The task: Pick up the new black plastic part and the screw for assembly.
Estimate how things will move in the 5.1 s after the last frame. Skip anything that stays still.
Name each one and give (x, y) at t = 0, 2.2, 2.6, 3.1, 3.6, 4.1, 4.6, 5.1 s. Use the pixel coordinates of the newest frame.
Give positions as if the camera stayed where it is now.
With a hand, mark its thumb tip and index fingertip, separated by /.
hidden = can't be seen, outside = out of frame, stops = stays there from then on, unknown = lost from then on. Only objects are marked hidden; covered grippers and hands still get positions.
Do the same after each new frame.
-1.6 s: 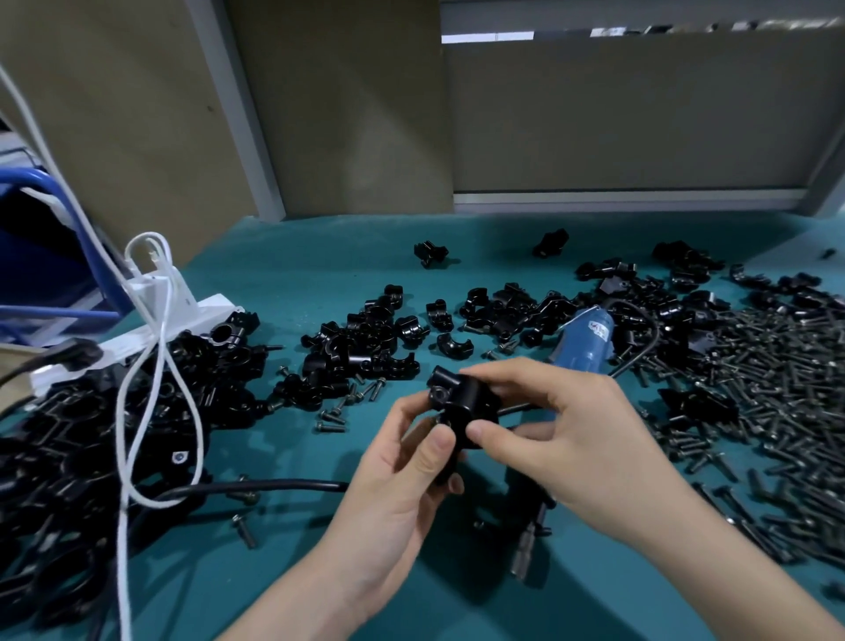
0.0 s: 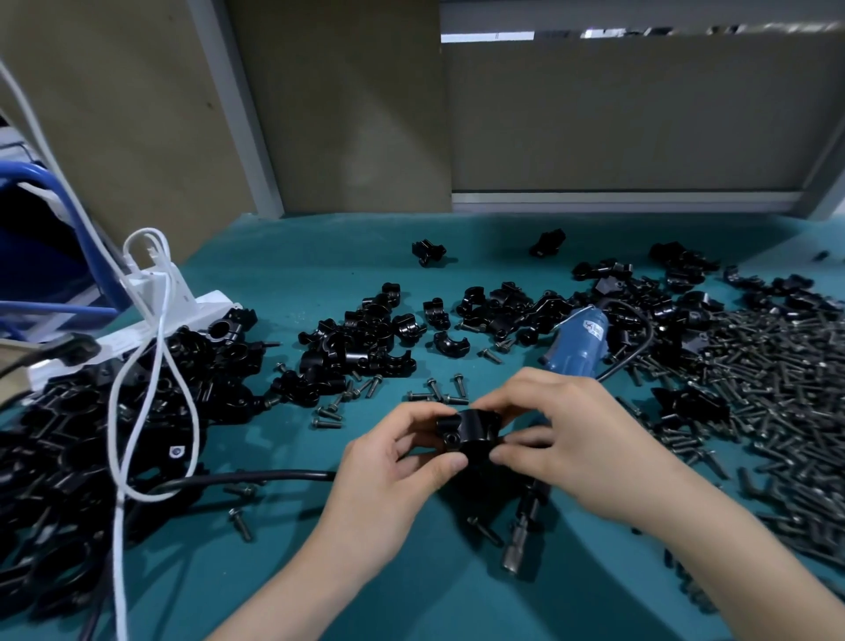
black plastic clamp: (471, 432) (462, 435) (464, 437) (449, 437) (464, 426) (464, 424) (469, 425) (405, 425)
dark metal screw: hidden (308, 289) (455, 414) (442, 429) (454, 426) (452, 425) (462, 411) (409, 408)
left hand: (461, 462)/(457, 417) (468, 453)/(458, 430) (470, 454)/(469, 423) (471, 452)/(470, 421) (469, 450)/(466, 411) (470, 450)/(462, 399) (478, 448)/(461, 405) (450, 412)/(458, 391)
right hand: (487, 447)/(460, 412) (308, 284)/(299, 267) (460, 413)/(447, 396) (452, 436)/(441, 420) (467, 399)/(457, 377) (458, 400)/(457, 423) (460, 396)/(478, 390) (410, 396)/(442, 400)

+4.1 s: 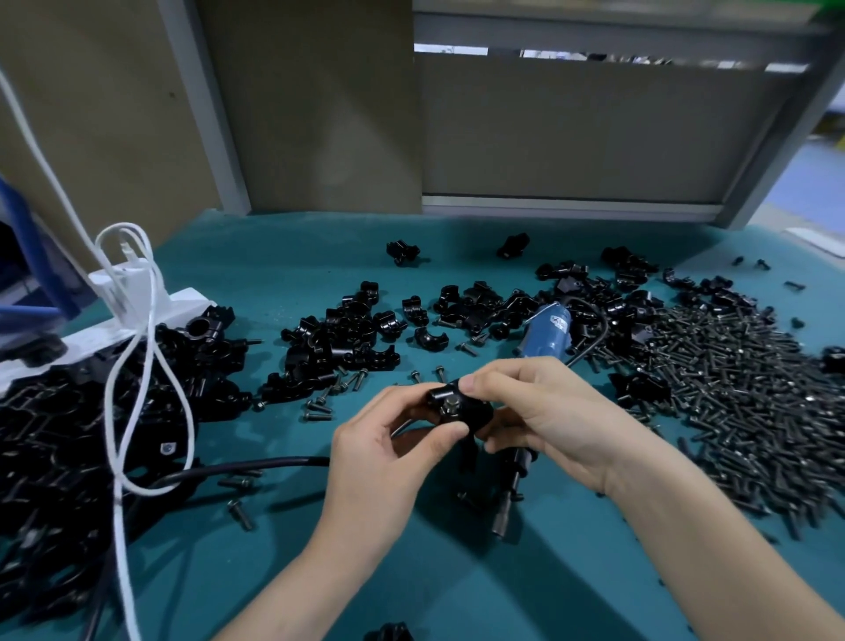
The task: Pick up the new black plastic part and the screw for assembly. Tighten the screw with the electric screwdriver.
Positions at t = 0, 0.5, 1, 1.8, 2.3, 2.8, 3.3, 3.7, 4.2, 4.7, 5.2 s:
black plastic clamp: (459, 406) (463, 406) (406, 409) (411, 417) (408, 427) stops
blue electric screwdriver: (541, 350) (541, 350) (541, 350) (593, 306) (563, 301) (560, 303) (556, 301) (549, 301) (541, 296) (536, 293) (543, 289)
dark metal screw: (449, 407) (457, 395) (409, 393) (424, 401) (430, 415) (426, 416) hidden hidden hidden hidden hidden
left hand: (468, 427)/(458, 384) (474, 425)/(457, 388) (451, 393)/(453, 377) (449, 410)/(439, 405) (440, 419)/(440, 422) (442, 424)/(437, 428) (441, 423)/(437, 425) (440, 423)/(437, 424) (437, 422)/(432, 429) (435, 422)/(427, 427) (443, 428)/(434, 394)
right hand: (452, 386)/(452, 406) (452, 382)/(469, 376) (409, 383)/(437, 386) (585, 263)/(566, 263) (575, 242)/(563, 252) (566, 242)/(559, 250) (548, 255)/(556, 252) (544, 254)/(551, 252) (534, 248)/(543, 246) (526, 246)/(537, 242) (546, 243)/(547, 232)

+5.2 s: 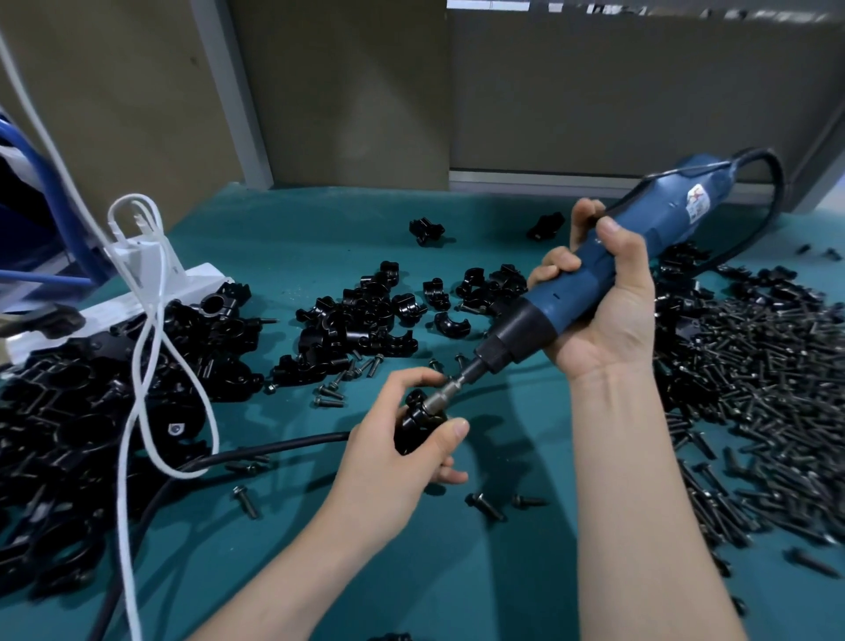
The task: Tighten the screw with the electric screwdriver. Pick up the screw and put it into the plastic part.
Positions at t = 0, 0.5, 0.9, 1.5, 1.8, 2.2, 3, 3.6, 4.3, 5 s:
black plastic clamp: (417, 423) (452, 466) (427, 448) (429, 429) (442, 433) (449, 442) (443, 441) (442, 439) (443, 443) (445, 447)
blue electric screwdriver: (585, 278) (616, 279) (636, 312) (576, 370) stops
dark metal screw: hidden hidden hidden hidden hidden (782, 343) (506, 390) (478, 410) (482, 423) (478, 423)
left hand: (461, 424)/(452, 388) (484, 438)/(469, 428) (448, 406)/(468, 428) (440, 422)/(466, 426) (464, 434)/(484, 422) (461, 419)/(488, 399) (460, 409)/(487, 395) (459, 407)/(487, 395) (463, 407)/(492, 400) (466, 414)/(482, 410)
right hand: (588, 223)/(590, 211) (624, 228)/(615, 204) (653, 242)/(606, 274) (579, 313)/(614, 327) outside/(815, 352) (806, 345)/(784, 349) (518, 383)/(503, 381) (490, 403)/(476, 401) (496, 414)/(484, 410) (455, 423)/(488, 426)

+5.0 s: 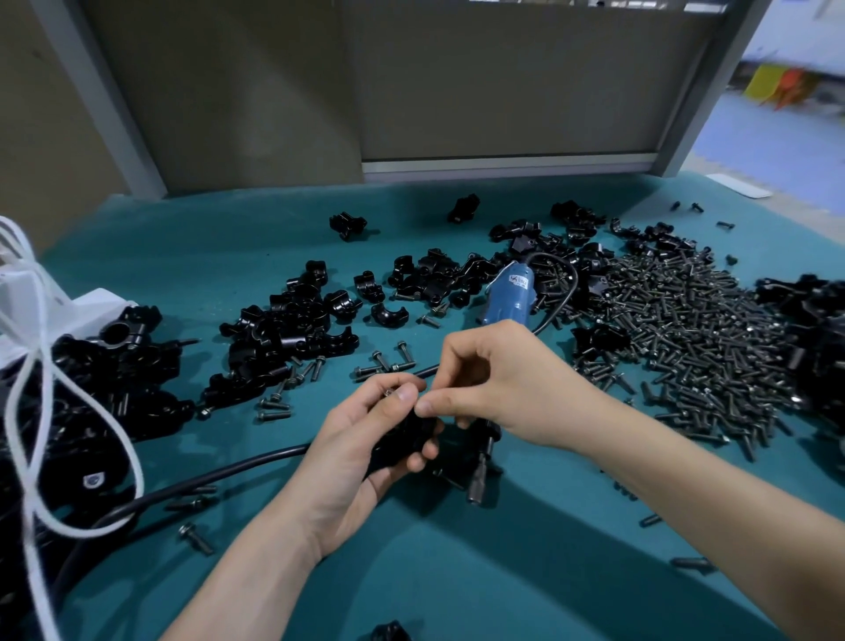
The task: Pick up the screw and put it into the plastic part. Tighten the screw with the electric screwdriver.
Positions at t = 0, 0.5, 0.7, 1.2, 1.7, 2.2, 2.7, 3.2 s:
black plastic clamp: (403, 432) (404, 430) (403, 429) (376, 411) stops
blue electric screwdriver: (504, 317) (504, 317) (497, 341) (512, 268) (560, 283) (542, 274) stops
left hand: (418, 395)/(432, 389) (419, 401)/(422, 398) (417, 401)/(418, 401) (395, 386)/(389, 387) (409, 393)/(404, 382) (402, 398)/(405, 389) (411, 392)/(409, 394) (403, 396)/(405, 394)
right hand: (409, 407)/(441, 402) (493, 306)/(534, 298) (474, 311)/(527, 294) (509, 215)/(504, 211) (594, 230)/(556, 241) (575, 208)/(543, 222) (572, 205)/(542, 211) (572, 205)/(541, 212)

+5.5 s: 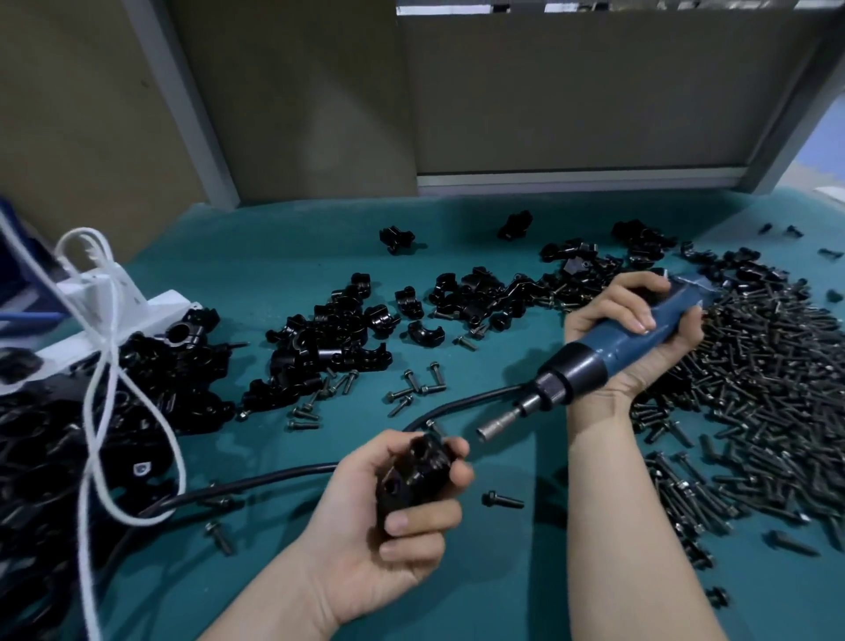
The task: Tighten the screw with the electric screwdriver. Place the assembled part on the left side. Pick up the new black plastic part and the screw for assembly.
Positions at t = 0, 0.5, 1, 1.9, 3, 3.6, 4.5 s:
black plastic clamp: (416, 477) (329, 410) hidden hidden hidden hidden hidden
blue electric screwdriver: (618, 342) (590, 344) (563, 345) (520, 406) (538, 394) stops
black plastic clamp: (396, 239) (396, 239) (396, 239) (422, 223) (522, 256) (435, 433) (430, 433)
left hand: (438, 447)/(463, 456) (331, 429)/(363, 375) (173, 380)/(164, 349) (410, 238)/(411, 244) (513, 285)/(474, 250) (444, 463)/(432, 392) (456, 483)/(447, 399)

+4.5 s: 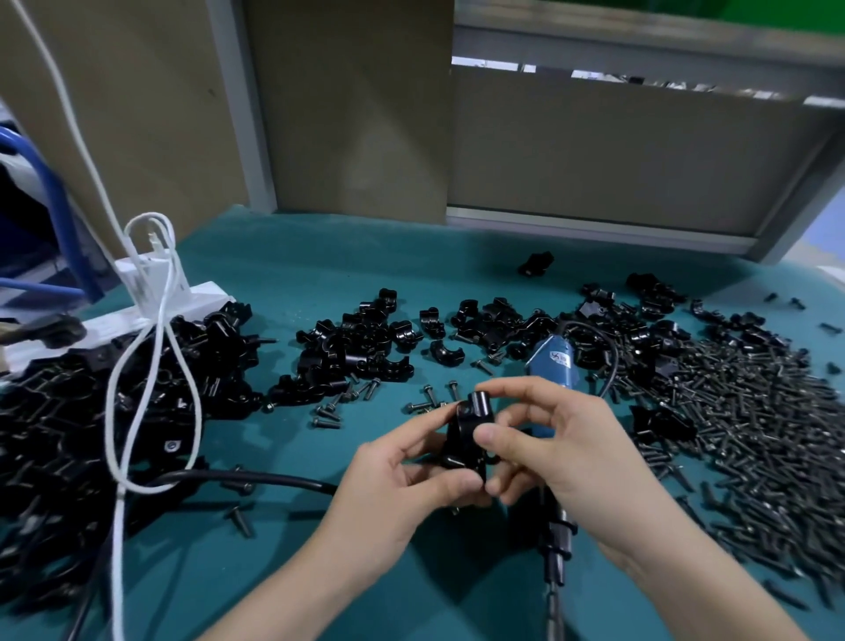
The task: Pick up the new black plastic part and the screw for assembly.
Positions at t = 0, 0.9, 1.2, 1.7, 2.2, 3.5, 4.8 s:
black plastic clamp: (469, 436) (463, 461) (464, 461) (477, 465) (484, 468) (471, 465) (475, 470)
left hand: (478, 491)/(476, 412) (477, 500)/(475, 435) (478, 501)/(478, 433) (472, 504)/(467, 428) (468, 503)/(466, 441) (482, 504)/(457, 453) (481, 505)/(468, 453)
right hand: (474, 432)/(471, 389) (464, 453)/(459, 435) (462, 453)/(461, 441) (512, 408)/(511, 397) (643, 390)/(631, 392) (463, 421)/(453, 405) (457, 431)/(463, 429)

